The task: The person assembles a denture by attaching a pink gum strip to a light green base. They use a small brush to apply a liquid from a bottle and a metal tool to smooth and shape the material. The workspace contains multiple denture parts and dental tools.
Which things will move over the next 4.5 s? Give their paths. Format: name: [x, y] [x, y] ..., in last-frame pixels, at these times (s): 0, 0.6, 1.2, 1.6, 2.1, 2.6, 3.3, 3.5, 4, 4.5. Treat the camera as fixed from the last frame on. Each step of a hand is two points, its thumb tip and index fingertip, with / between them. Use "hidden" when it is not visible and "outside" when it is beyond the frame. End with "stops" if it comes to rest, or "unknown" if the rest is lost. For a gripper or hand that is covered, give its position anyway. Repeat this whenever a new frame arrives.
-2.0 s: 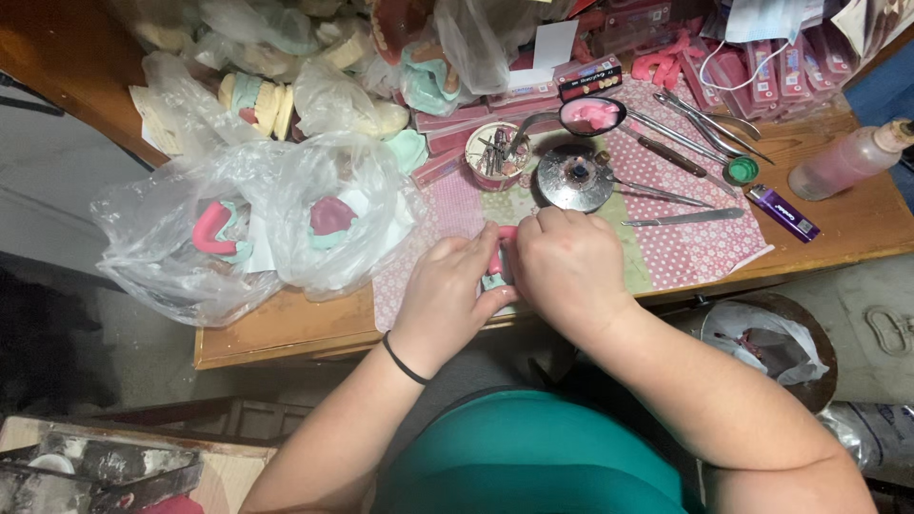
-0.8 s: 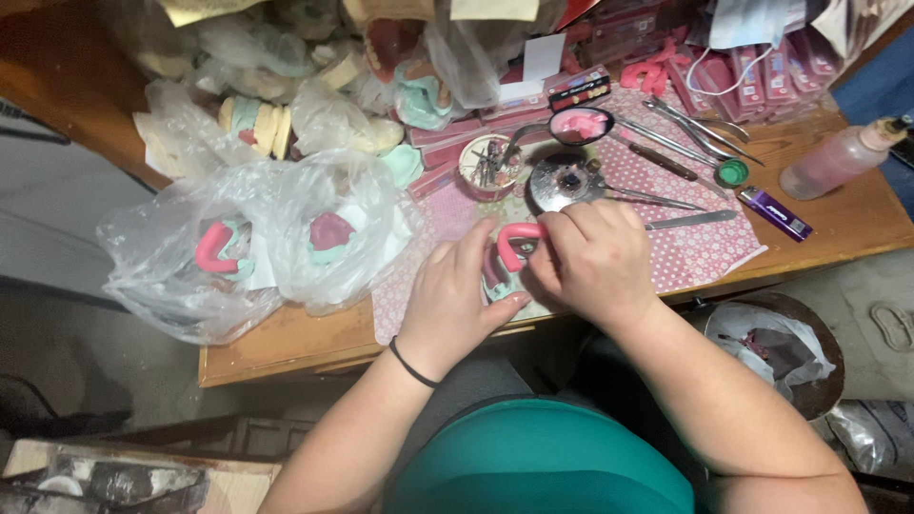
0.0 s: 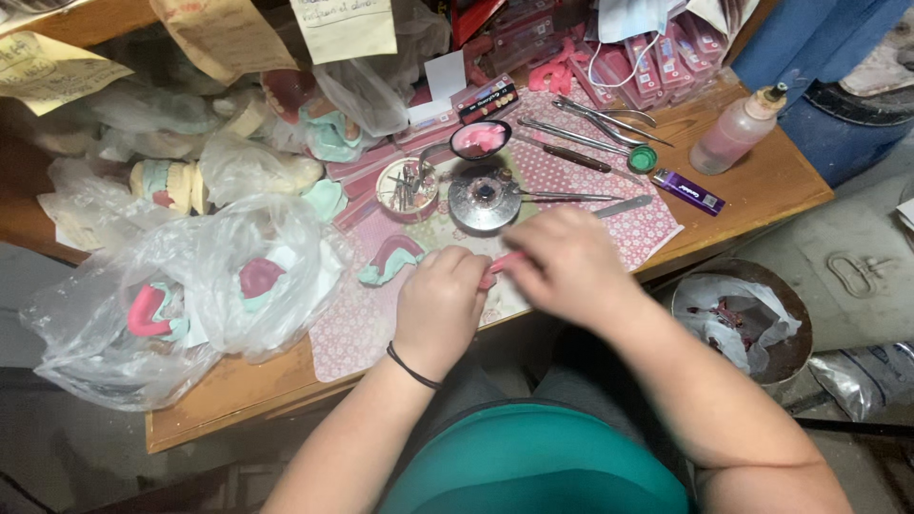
pink wax gum strip: [496, 267] [495, 268] [491, 272] [492, 272] [480, 277] [451, 283] [455, 284] [456, 285] [455, 278] [458, 275]
metal scalpel: [623, 207] [614, 219] [517, 278] [515, 277] [518, 270] [553, 234] stops
left hand: [485, 278]/[486, 266] [492, 276]/[484, 274] [498, 279]/[488, 271] [499, 280]/[487, 275] [492, 285]/[486, 272] [470, 293]/[462, 268] [454, 287]/[449, 272] [455, 289]/[452, 273] [474, 329]/[453, 254] [485, 321]/[465, 260]
right hand: [508, 258]/[506, 243] [632, 242]/[625, 228] [549, 310]/[532, 288] [549, 311]/[536, 294] [544, 292]/[549, 288] [498, 279]/[494, 250] [478, 296]/[481, 278] [471, 298]/[477, 281] [476, 283]/[478, 268] [470, 275]/[474, 256]

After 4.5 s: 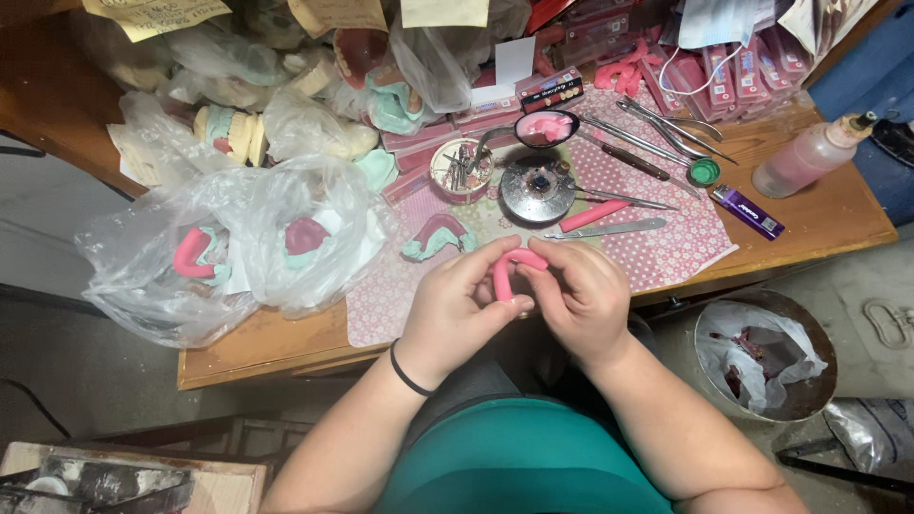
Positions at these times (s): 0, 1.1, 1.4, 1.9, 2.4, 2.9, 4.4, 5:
pink wax gum strip: [508, 258] [513, 268] [513, 267] [521, 263] [527, 262] [520, 252] [548, 179] [550, 171]
light green dental base: [438, 236] [438, 236] [438, 236] [438, 236] [438, 236] [438, 236] [450, 234] [499, 251]
left hand: [527, 309]/[517, 246] [515, 279]/[521, 257] [509, 261]/[512, 271] [504, 249]/[514, 261] [509, 249]/[520, 255] [528, 299]/[519, 235] [467, 277]/[427, 198] [507, 265]/[493, 202]
right hand: [521, 260]/[529, 241] [524, 275]/[524, 254] [519, 272]/[516, 252] [519, 271]/[527, 248] [526, 266]/[532, 254] [538, 261]/[544, 243] [562, 210]/[569, 194] [568, 193]/[573, 183]

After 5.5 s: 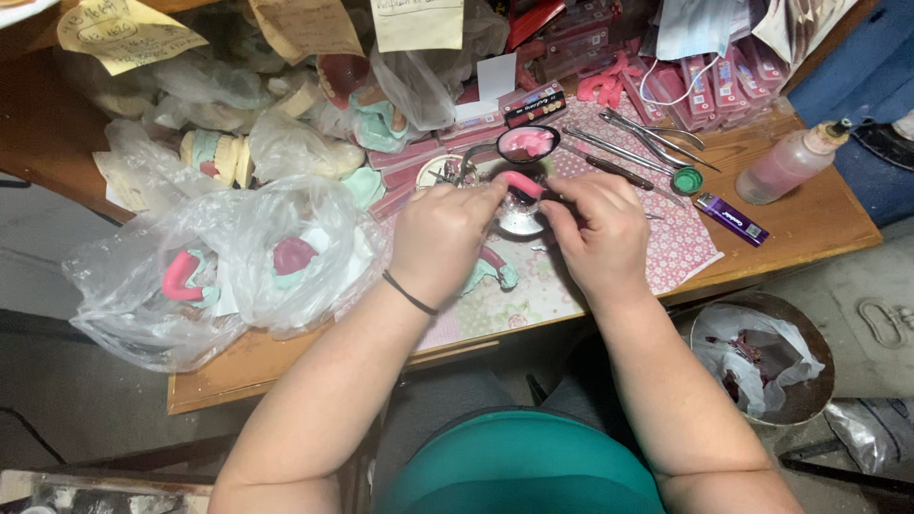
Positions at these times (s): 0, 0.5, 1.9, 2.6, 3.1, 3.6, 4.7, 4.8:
pink wax gum strip: [520, 181] [499, 221] [474, 248] [477, 248] [472, 260] [481, 258] stops
light green dental base: [491, 267] [491, 267] [468, 270] [476, 267] [473, 289] stops
left hand: [497, 209]/[501, 193] [489, 259]/[493, 220] [472, 289]/[455, 240] [465, 274]/[451, 277] [492, 313]/[465, 237] [485, 307]/[478, 247] [487, 303]/[486, 249] [488, 302]/[487, 247]
right hand: [545, 199]/[551, 183] [522, 242]/[519, 234] [487, 269]/[496, 264] [490, 267]/[499, 269] [493, 270]/[495, 253] [489, 265]/[495, 254] [492, 266]/[504, 263] [492, 264]/[505, 263]

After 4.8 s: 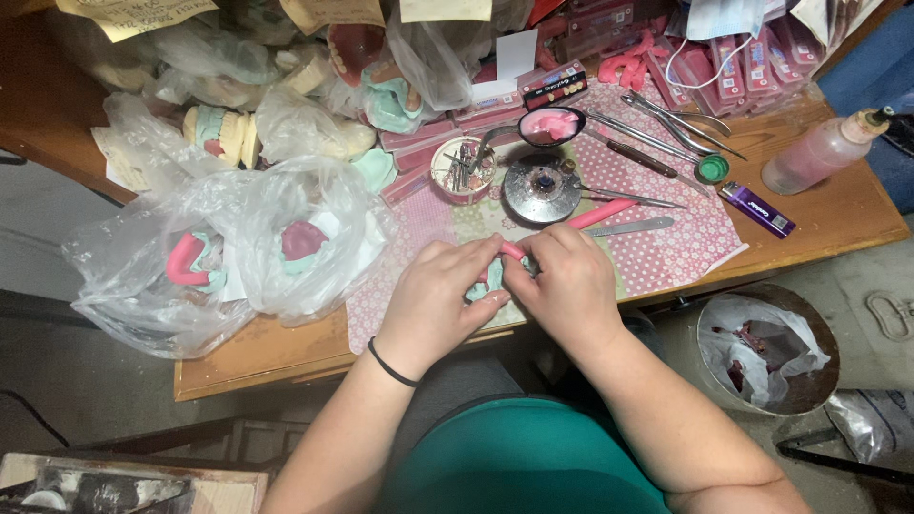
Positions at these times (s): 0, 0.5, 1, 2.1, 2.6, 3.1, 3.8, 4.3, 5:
pink wax gum strip: [507, 248] [508, 248] [505, 249] [474, 277] [485, 288] stops
left hand: [505, 293]/[507, 236] [503, 292]/[505, 239] [507, 303]/[501, 235] [480, 301]/[481, 204] [494, 307]/[451, 215] [492, 313]/[479, 253] [486, 298]/[477, 277] stops
right hand: [510, 254]/[524, 253] [508, 250]/[525, 254] [512, 281]/[519, 241] [526, 300]/[521, 265] [523, 256]/[514, 234] [525, 262]/[514, 236] [511, 273]/[505, 270] [510, 273]/[510, 270] [500, 301]/[502, 279]

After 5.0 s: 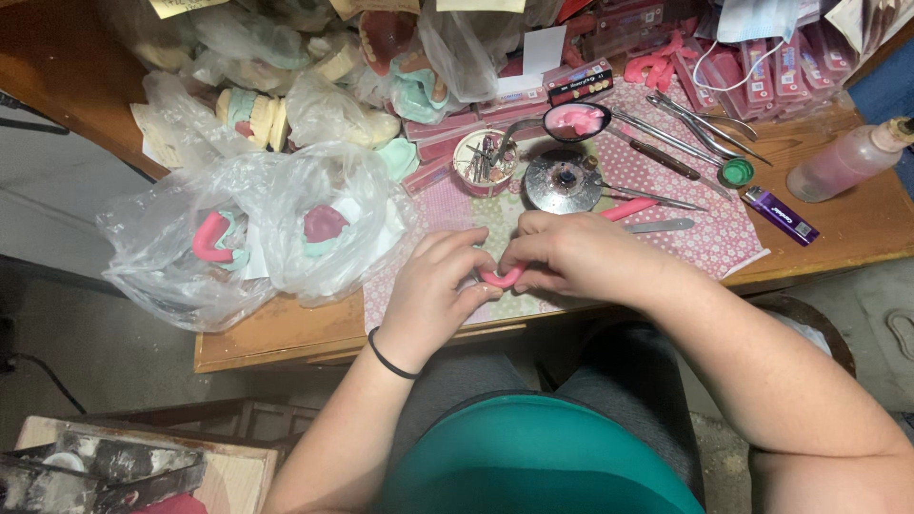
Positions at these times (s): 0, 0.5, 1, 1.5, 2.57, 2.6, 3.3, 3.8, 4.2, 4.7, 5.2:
pink wax gum strip: [503, 281] [503, 283] [502, 280] [504, 280] [501, 282] [501, 281] [502, 282] [501, 283] [500, 283] [497, 232] [494, 227]
light green dental base: [501, 271] [502, 273] [504, 270] [509, 264] [499, 267] [499, 267] [499, 267] [499, 265] [498, 265] [498, 232] [493, 227]
left hand: [501, 287]/[492, 269] [503, 289]/[494, 268] [498, 286]/[497, 263] [503, 289]/[499, 278] [477, 273]/[485, 257] [477, 272]/[484, 258] [479, 270]/[482, 261] [474, 280]/[486, 235] [486, 297]/[481, 238] [490, 255]/[466, 189] [484, 245]/[454, 186]
right hand: [516, 292]/[520, 271] [513, 294]/[521, 275] [522, 276]/[518, 260] [513, 278]/[515, 273] [527, 273]/[515, 251] [527, 273]/[513, 252] [526, 263]/[519, 255] [539, 272]/[518, 222] [530, 268]/[520, 234] [541, 229]/[532, 185] [533, 225]/[530, 184]

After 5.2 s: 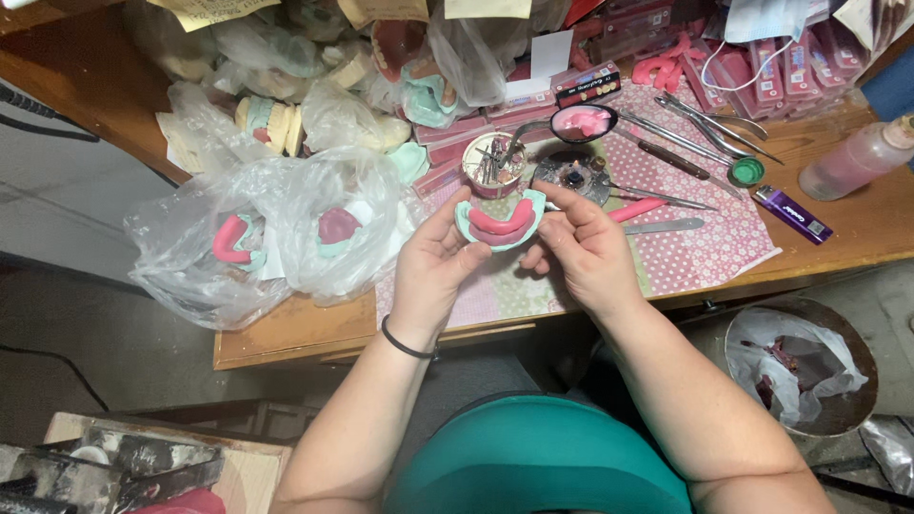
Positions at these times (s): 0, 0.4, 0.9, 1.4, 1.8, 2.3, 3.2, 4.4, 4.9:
pink wax gum strip: [501, 227] [500, 226] [498, 228] [492, 239] [473, 245] [462, 233] [633, 277] [769, 305] outside
light green dental base: [500, 227] [498, 226] [498, 227] [497, 227] [490, 233] [483, 228] [654, 281] [791, 317] outside
wooden drawer: hidden hidden hidden [696, 306] [696, 306] [696, 306] [773, 383] [807, 300] hidden
yellow utility knife: hidden hidden hidden hidden hidden hidden [720, 375] [824, 381] outside
left hand: [491, 245]/[461, 187] [490, 244]/[461, 187] [499, 257]/[461, 184] [506, 261]/[451, 181] [507, 266]/[460, 178] [498, 257]/[467, 187] [655, 318]/[644, 234] [783, 345]/[794, 261] outside
right hand: [539, 225]/[537, 185] [538, 226]/[535, 186] [537, 228]/[536, 187] [530, 240]/[538, 199] [523, 262]/[535, 227] [762, 276]/[773, 286] [785, 445]/[814, 459] [840, 364]/[791, 343] outside

